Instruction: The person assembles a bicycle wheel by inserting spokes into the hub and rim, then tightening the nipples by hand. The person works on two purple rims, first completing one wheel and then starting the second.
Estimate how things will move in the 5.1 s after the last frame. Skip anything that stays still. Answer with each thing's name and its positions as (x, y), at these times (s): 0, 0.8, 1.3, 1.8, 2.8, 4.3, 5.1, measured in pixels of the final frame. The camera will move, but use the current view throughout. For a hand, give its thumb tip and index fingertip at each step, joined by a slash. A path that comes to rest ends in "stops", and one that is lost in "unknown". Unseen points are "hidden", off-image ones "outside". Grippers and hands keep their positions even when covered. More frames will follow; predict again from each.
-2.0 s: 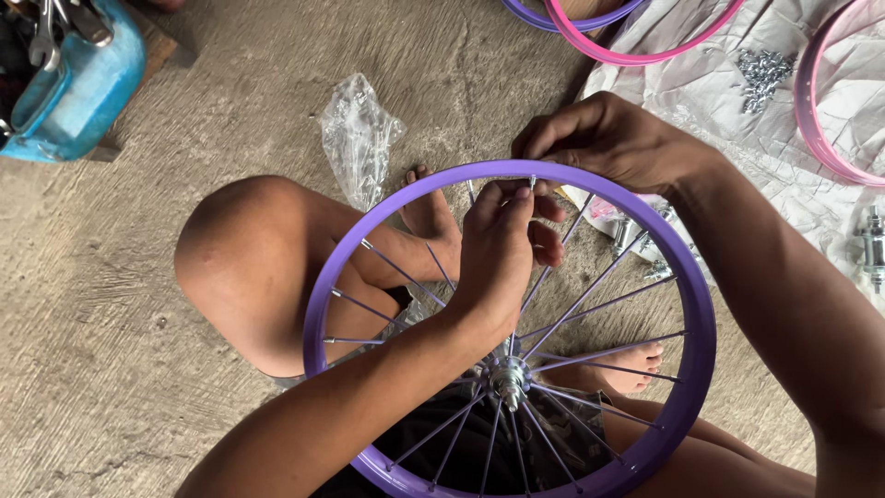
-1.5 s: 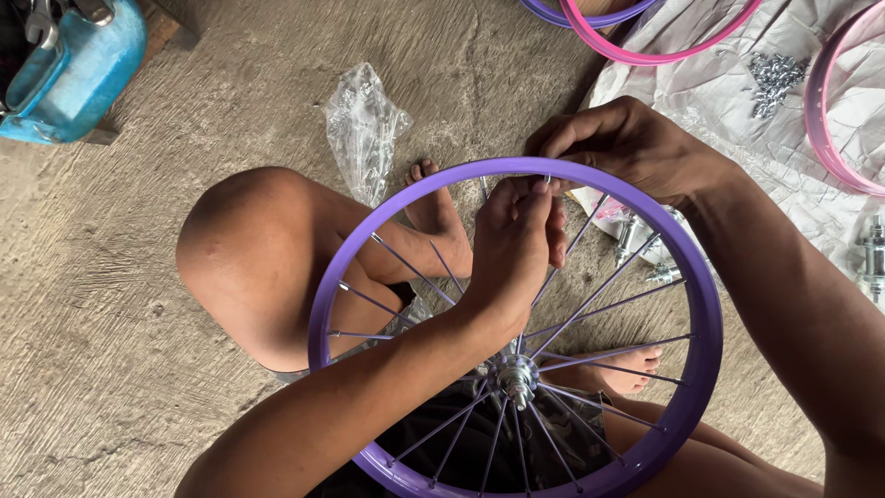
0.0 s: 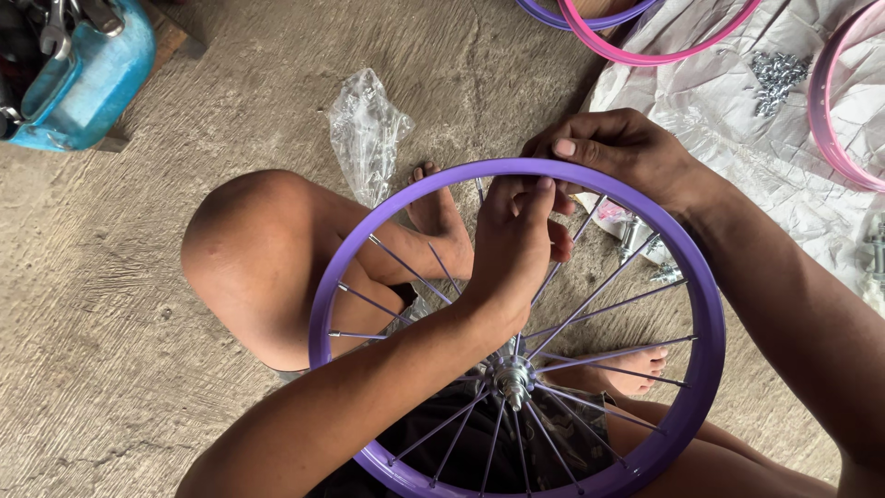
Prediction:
left hand: (545, 175)/(555, 187) (541, 177)/(565, 190) (542, 181)/(556, 191) (533, 181)/(556, 188) (530, 181)/(556, 191) (534, 180)/(557, 190) (521, 185)/(562, 198)

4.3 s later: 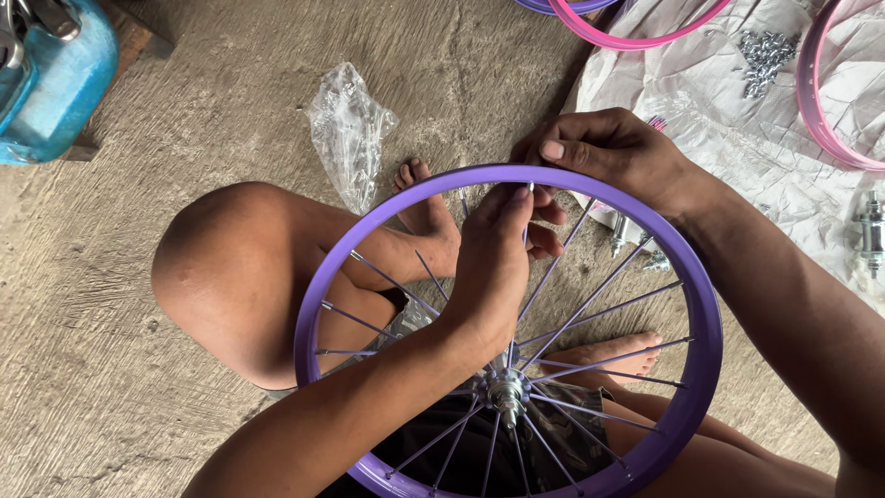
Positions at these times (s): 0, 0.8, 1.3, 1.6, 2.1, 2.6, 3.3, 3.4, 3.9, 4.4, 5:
purple spoked bicycle wheel: (509, 342) (511, 339) (501, 347) (504, 354) (515, 314) (515, 290) (513, 304) (515, 307) (504, 325) stops
left hand: (524, 185)/(548, 193) (511, 191)/(554, 203) (493, 343)/(472, 290) (507, 328)/(493, 268) (495, 280)/(504, 250) (482, 225)/(482, 194) (502, 214)/(491, 160) (507, 218)/(494, 160) (507, 186)/(524, 174) (518, 193)/(528, 160) (523, 190)/(535, 177)
right hand: (547, 150)/(519, 163) (552, 149)/(530, 171) (586, 210)/(555, 171) (644, 257)/(615, 198) (702, 209)/(681, 184) (690, 223)/(694, 229) (705, 188)/(703, 190) (702, 160)/(706, 159) (529, 128)/(513, 122) (543, 149)/(523, 141) (548, 155)/(530, 147)

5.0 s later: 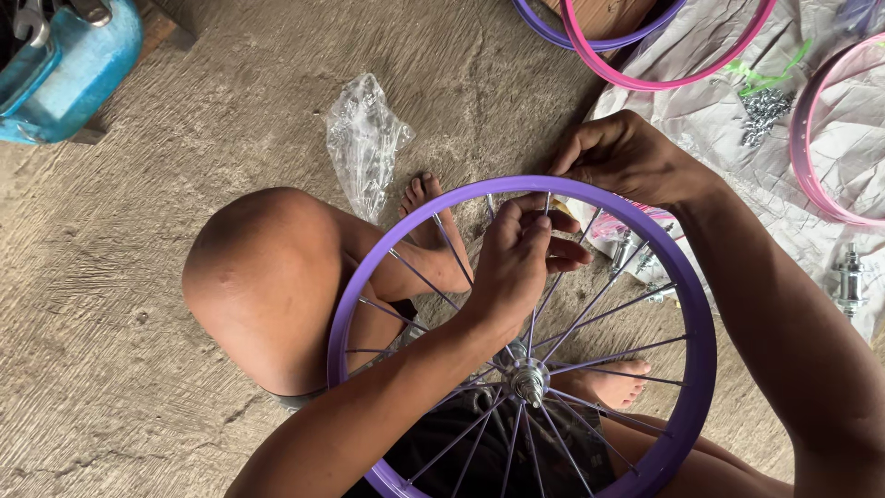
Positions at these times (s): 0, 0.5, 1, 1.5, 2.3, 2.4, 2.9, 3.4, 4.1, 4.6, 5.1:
left hand: (544, 218)/(556, 206) (545, 203)/(556, 206) (552, 189)/(563, 204) (538, 198)/(556, 210) (541, 193)/(554, 211) (541, 195)/(551, 210) (539, 204)/(548, 211) (539, 198)/(549, 206) (535, 197)/(549, 207) (541, 189)/(555, 203) (535, 189)/(552, 201)
right hand: (572, 187)/(555, 178) (569, 186)/(555, 181) (565, 180)/(550, 182) (564, 161)/(541, 181) (564, 161)/(544, 183) (563, 161)/(542, 182) (558, 185)/(536, 179) (557, 187)/(537, 185) (554, 183)/(536, 186) (554, 185)/(532, 181) (550, 173)/(528, 170)

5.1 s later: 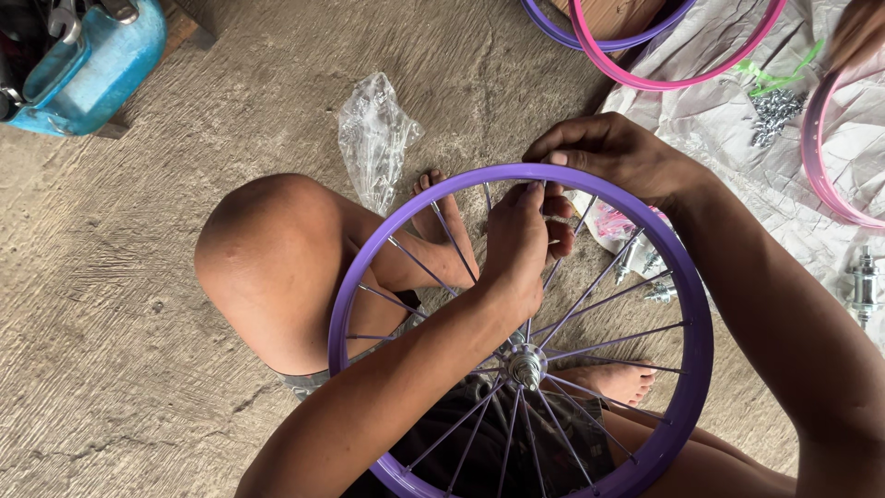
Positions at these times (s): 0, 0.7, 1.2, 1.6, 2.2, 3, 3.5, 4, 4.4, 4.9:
purple spoked bicycle wheel: (520, 338) (522, 345) (523, 345) (522, 348) (523, 349) (504, 321) (538, 296) (599, 237) (588, 250) (580, 249)
left hand: (539, 180)/(556, 193) (540, 186)/(559, 202) (541, 191)/(558, 199) (544, 188)/(560, 200) (543, 191)/(564, 203) (503, 211)/(488, 250) (547, 271)/(553, 287) (599, 254)/(595, 253) (593, 270)/(591, 265) (582, 270)/(579, 265)
right hand: (554, 164)/(532, 162) (563, 159)/(536, 169) (564, 164)/(539, 173) (565, 167)/(541, 176) (563, 166)/(541, 175) (685, 303)/(712, 269) (581, 232)/(580, 203) (632, 209)/(627, 211) (619, 230)/(624, 225) (606, 241)/(609, 226)

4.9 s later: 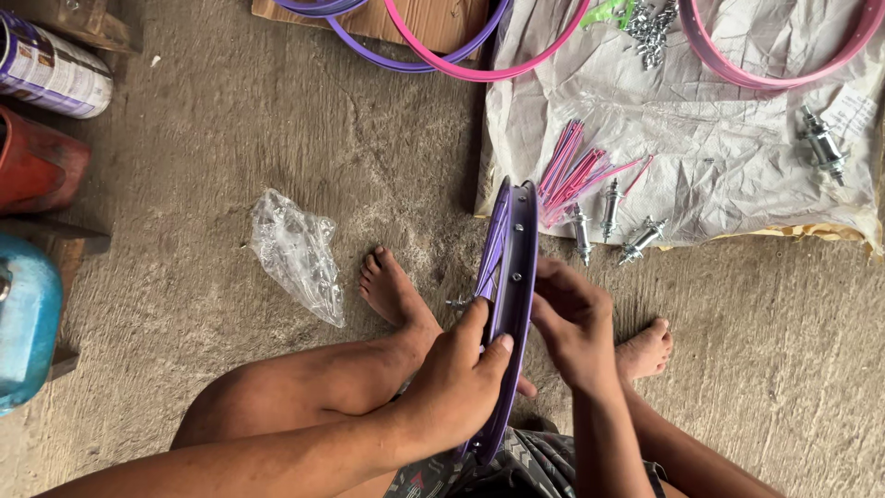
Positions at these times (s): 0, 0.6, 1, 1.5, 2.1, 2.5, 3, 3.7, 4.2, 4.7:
purple spoked bicycle wheel: (501, 315) (506, 317) (505, 319) (502, 324) (496, 322) (503, 328) (514, 321) (491, 317) (265, 124) (188, 169)
left hand: (510, 339)/(509, 328) (517, 346)/(516, 336) (514, 348)/(512, 339) (512, 353)/(512, 338) (499, 356)/(507, 329) (510, 354)/(515, 336) (522, 352)/(519, 343) (490, 290)/(512, 295) (134, 153)/(154, 160) (96, 225)/(105, 230)
right hand: (521, 294)/(518, 278) (522, 293)/(527, 282) (521, 302)/(520, 286) (523, 297)/(524, 290) (516, 308)/(518, 292) (525, 304)/(525, 292) (525, 297)/(527, 298) (534, 284)/(540, 269) (584, 244)/(576, 236) (553, 266)/(552, 257)

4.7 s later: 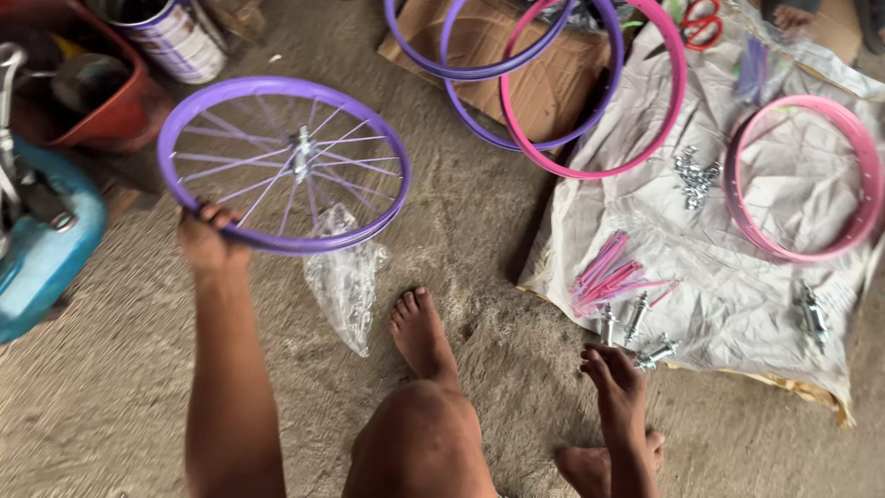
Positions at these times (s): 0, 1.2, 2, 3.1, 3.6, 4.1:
bare purple rim: (477, 28) (477, 28) (470, 70) (480, 244) (489, 228) (489, 228)
silver wheel hub: (607, 325) (607, 325) (607, 325) (621, 333) (570, 332) (539, 336)
left hand: (182, 188)/(192, 196) (408, 122)/(389, 80) (487, 119)/(469, 133) (436, 331)/(452, 297) (565, 348)/(575, 317) (542, 356)/(539, 330)
right hand: (593, 357)/(589, 347) (620, 287)/(638, 286) (619, 274)/(623, 270) (611, 343)/(606, 345) (604, 324)/(584, 320) (609, 257)/(615, 261)

